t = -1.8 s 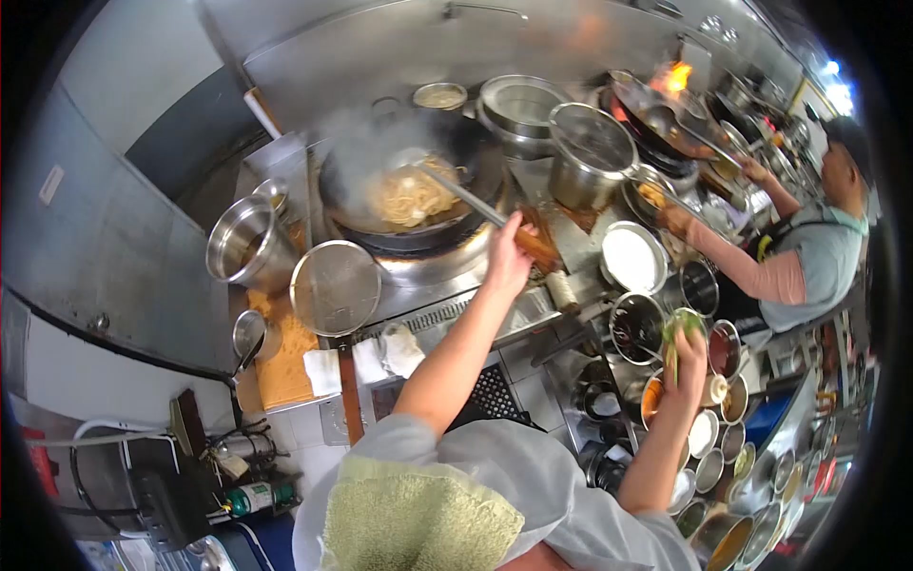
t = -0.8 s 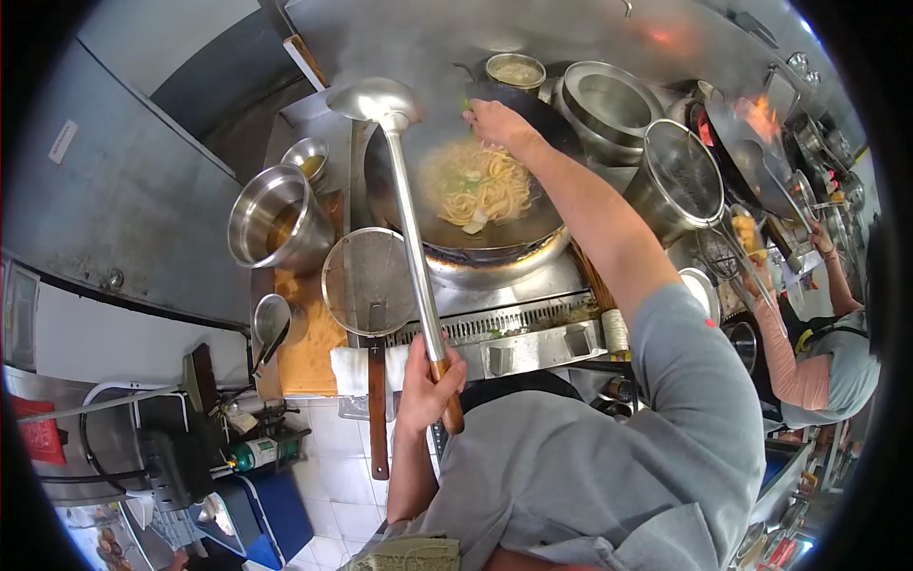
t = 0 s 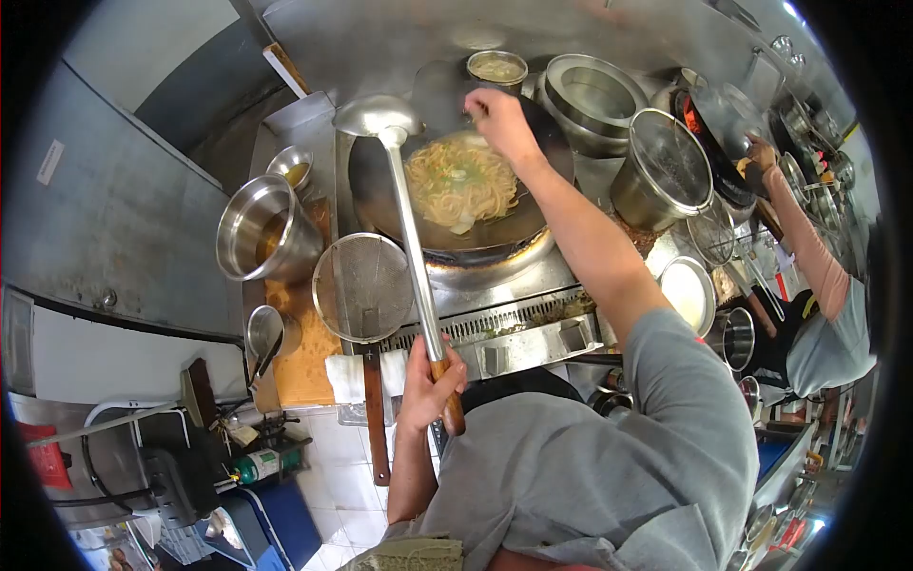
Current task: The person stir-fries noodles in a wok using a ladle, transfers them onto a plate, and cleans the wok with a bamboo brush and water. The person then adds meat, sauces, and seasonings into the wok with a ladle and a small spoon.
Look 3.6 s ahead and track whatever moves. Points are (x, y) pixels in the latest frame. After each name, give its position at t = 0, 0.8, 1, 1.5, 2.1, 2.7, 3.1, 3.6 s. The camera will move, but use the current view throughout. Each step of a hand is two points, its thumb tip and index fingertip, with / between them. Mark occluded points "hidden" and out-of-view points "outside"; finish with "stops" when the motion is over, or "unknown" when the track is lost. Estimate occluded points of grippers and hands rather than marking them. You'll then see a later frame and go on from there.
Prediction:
long steel ladle with wooden handle: (414, 254) (541, 207) (562, 229) (550, 224) (545, 231) (581, 275) (586, 276) (597, 230)
pile of stir-fried noodles: (461, 183) (461, 183) (461, 183) (461, 183) (469, 181) (480, 172) (479, 169) (471, 176)
left hand: (464, 366)/(449, 338) (530, 323)/(522, 314) (490, 265)/(484, 259) (511, 256)/(498, 260) (514, 253)/(501, 260) (518, 255)/(504, 261) (527, 270)/(512, 278) (518, 256)/(504, 264)
right hand: (474, 115)/(463, 100) (553, 260)/(547, 236) (560, 255)/(553, 240) (546, 247)/(547, 248) (578, 261)/(560, 226) (602, 310)/(578, 277) (610, 316)/(592, 280) (598, 259)/(590, 237)

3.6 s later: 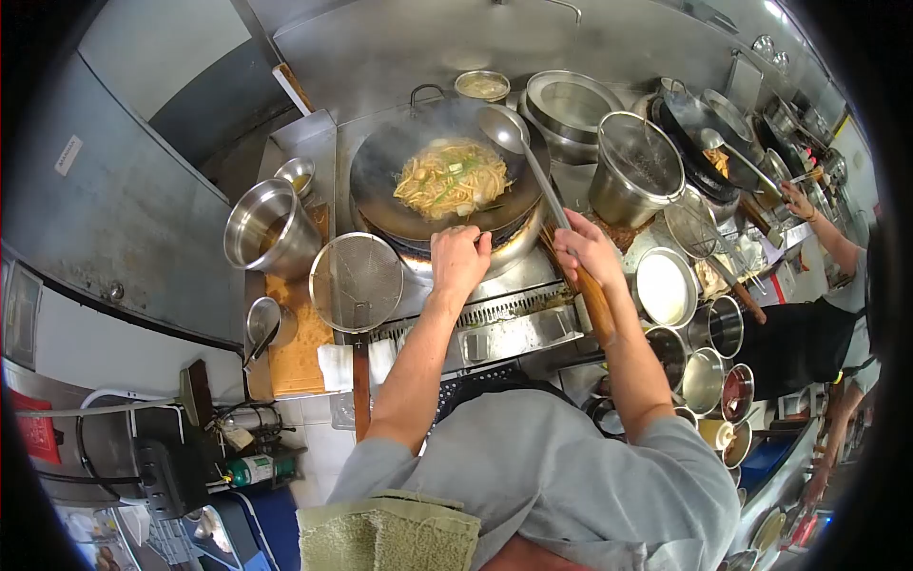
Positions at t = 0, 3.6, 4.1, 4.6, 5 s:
long steel ladle with wooden handle: (553, 206) (508, 201) stops
folded white cloth: (382, 360) (382, 360) (382, 360) (382, 360) (421, 353)
left hand: (488, 237)/(476, 246) (492, 235)/(481, 241) (492, 236)/(483, 243) (418, 312)/(389, 285) (428, 359)/(398, 340)

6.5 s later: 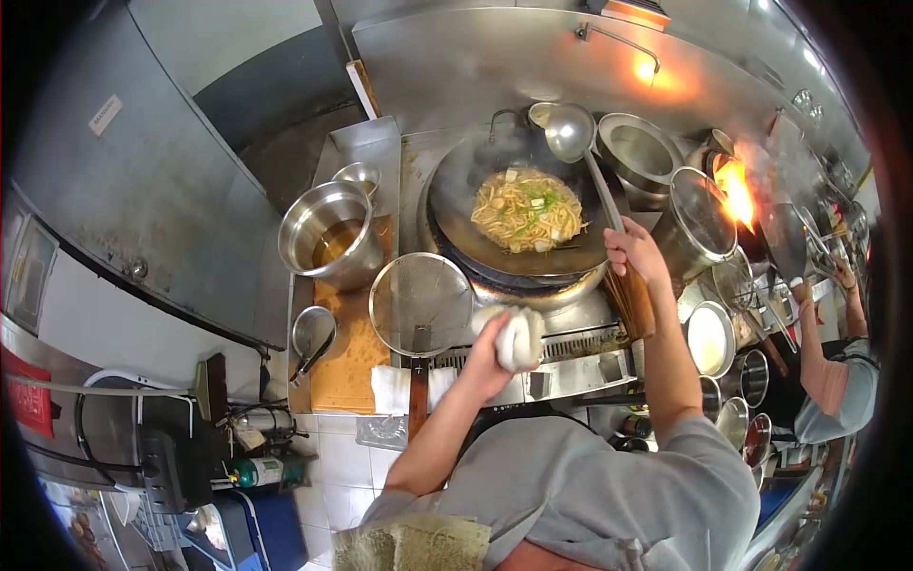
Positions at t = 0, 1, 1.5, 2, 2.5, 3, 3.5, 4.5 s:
long steel ladle with wooden handle: (609, 207) (367, 243) (439, 201) (640, 236) (609, 258) (622, 295) (600, 276) (606, 281)
folded white cloth: (514, 337) hidden hidden (556, 283) (578, 282) (570, 289) (567, 298) (560, 302)
pile of stir-fried noodles: (528, 210) (528, 210) (528, 210) (528, 210) (536, 217) (545, 218) (543, 215) (538, 211)
left hand: (502, 313)/(527, 314) (550, 282)/(557, 271) (561, 294)/(561, 273) (533, 267)/(545, 273) (535, 263)/(541, 266) (540, 270)/(545, 271) (536, 269)/(540, 276) (532, 277)/(544, 283)
right hand: (608, 230)/(614, 232) (348, 250)/(365, 252) (458, 189)/(439, 207) (644, 270)/(643, 247) (636, 291)/(630, 256) (653, 336)/(639, 294) (619, 311)/(608, 268) (626, 318)/(617, 281)

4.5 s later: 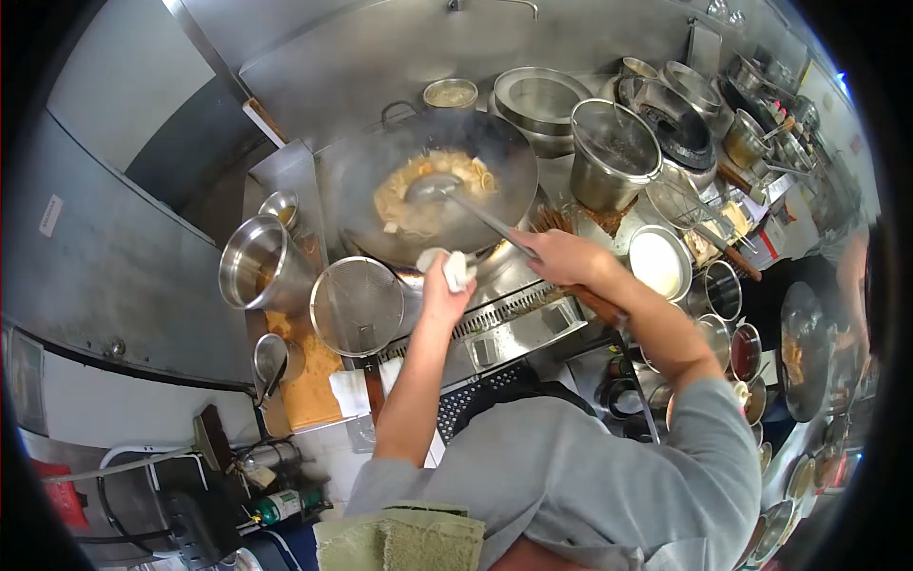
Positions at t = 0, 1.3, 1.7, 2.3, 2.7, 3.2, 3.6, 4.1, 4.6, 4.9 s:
long steel ladle with wooden handle: (511, 236) (543, 253) (514, 234) (542, 261) (534, 235) (494, 206) (483, 234) (533, 256) stops
large black wok: (435, 188) (427, 197) (441, 214) (425, 197) (414, 188) (414, 188) (411, 185) (432, 202) (456, 220) (444, 192)
folded white cloth: (452, 270) (444, 280) (477, 321) (442, 269) (438, 325) (425, 361) (443, 259) (469, 289) (492, 318) (462, 274)
pile of stir-fried noodles: (432, 188) (431, 190) (424, 157) (435, 209) (419, 197) (419, 197) (421, 211) (436, 189) (430, 169) (441, 190)
left hand: (439, 253)/(453, 255) (433, 260)/(443, 262) (464, 294)/(474, 294) (430, 251)/(443, 253) (424, 304)/(443, 302) (412, 345)/(433, 340) (430, 236)/(446, 242) (456, 269)/(464, 265) (475, 296)/(485, 293) (447, 258)/(460, 256)
right hand: (532, 266)/(513, 232) (593, 298)/(568, 258) (537, 269)/(522, 232) (585, 313)/(571, 270) (543, 272)/(544, 244) (485, 224)/(484, 200) (534, 275)/(504, 233) (563, 291)/(548, 248) (551, 278)/(534, 241) (545, 272)/(543, 273)

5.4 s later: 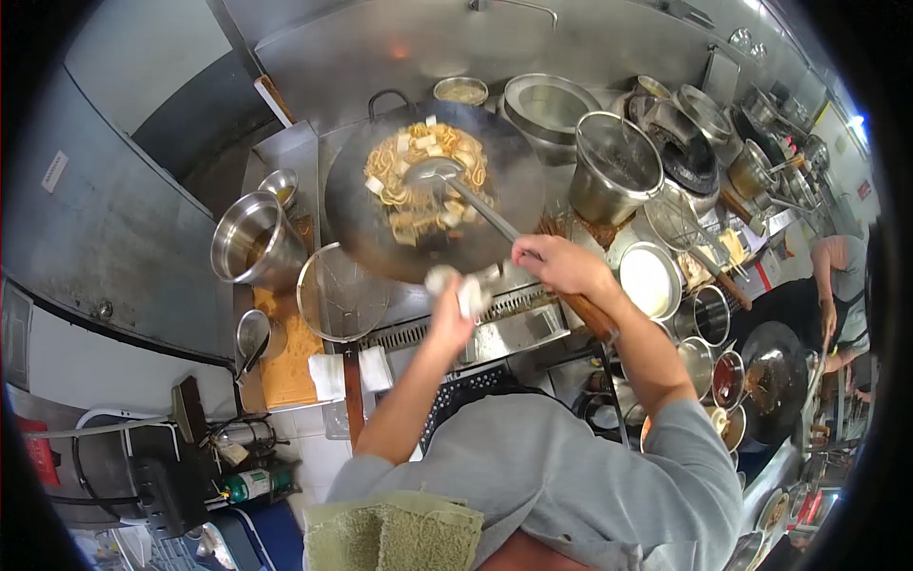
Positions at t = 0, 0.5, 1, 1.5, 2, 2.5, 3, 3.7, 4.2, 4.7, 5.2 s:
long steel ladle with wooden handle: (511, 234) (522, 262) (516, 264) (495, 225) (477, 220) (537, 270) (511, 237) (524, 268) (524, 248) (528, 197) (497, 195)
large black wok: (435, 193) (424, 184) (417, 184) (422, 175) (424, 174) (431, 178) (435, 203) (414, 181) (415, 184) (409, 181) (424, 176)
folded white cloth: (465, 294) (438, 258) (428, 252) (424, 339) (432, 264) (449, 265) (455, 313) (435, 274) (444, 277) (437, 254) (435, 254)
pile of stir-fried noodles: (425, 174) (427, 190) (423, 188) (423, 188) (427, 189) (446, 175) (430, 150) (420, 187) (420, 174) (420, 184) (420, 184)
left hand: (455, 276)/(466, 276) (426, 237)/(438, 240) (422, 234)/(433, 237) (421, 317)/(437, 320) (412, 243)/(432, 245) (439, 245)/(447, 244) (444, 293)/(452, 289) (428, 251)/(436, 254) (433, 261)/(443, 263) (429, 235)/(439, 236) (429, 235)/(437, 238)
right hand: (526, 261)/(526, 262) (546, 297)/(548, 303) (528, 318)/(523, 320) (498, 248)/(496, 242) (495, 248)/(492, 246) (569, 307)/(564, 314) (525, 270)/(521, 268) (574, 317)/(570, 326) (556, 294)/(556, 300) (544, 234)/(539, 236) (498, 213)/(492, 214)

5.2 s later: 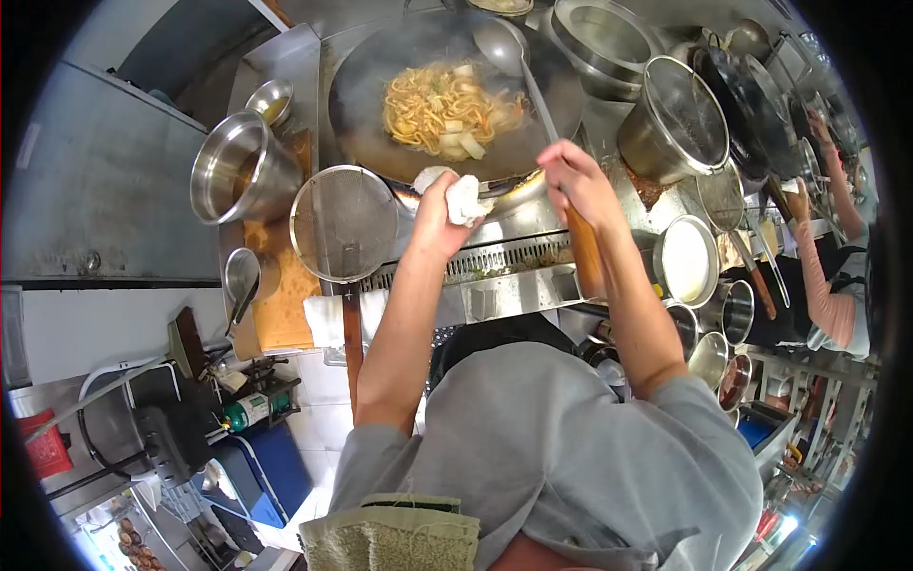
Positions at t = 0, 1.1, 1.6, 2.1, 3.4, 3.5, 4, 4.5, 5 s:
long steel ladle with wooden handle: (552, 140) (552, 217) (534, 215) (589, 290) (570, 261) (570, 283) (495, 306) (521, 303) (556, 284)
large black wok: (454, 100) (470, 114) (461, 114) (454, 109) (455, 138) (439, 143) (437, 134) (465, 168) (493, 157)
folded white cloth: (459, 197) (472, 228) (467, 226) (446, 200) (447, 271) (439, 269) (422, 288) (454, 299) (468, 302)
pile of stir-fried noodles: (448, 110) (480, 97) (457, 104) (452, 119) (443, 138) (444, 154) (404, 139) (463, 198) (485, 192)
left hand: (453, 173)/(463, 177) (465, 207)/(471, 206) (461, 203)/(468, 204) (438, 175)/(453, 179) (439, 253)/(450, 251) (436, 241)/(448, 245) (433, 277)/(433, 265) (458, 277)/(463, 284) (483, 287)/(492, 286)
right hand: (549, 164)/(542, 164) (566, 265)/(562, 257) (538, 256)/(537, 247) (605, 343)/(596, 339) (574, 352)/(584, 307) (566, 371)/(586, 317) (518, 332)/(513, 344) (550, 327)/(527, 322) (576, 318)/(556, 306)

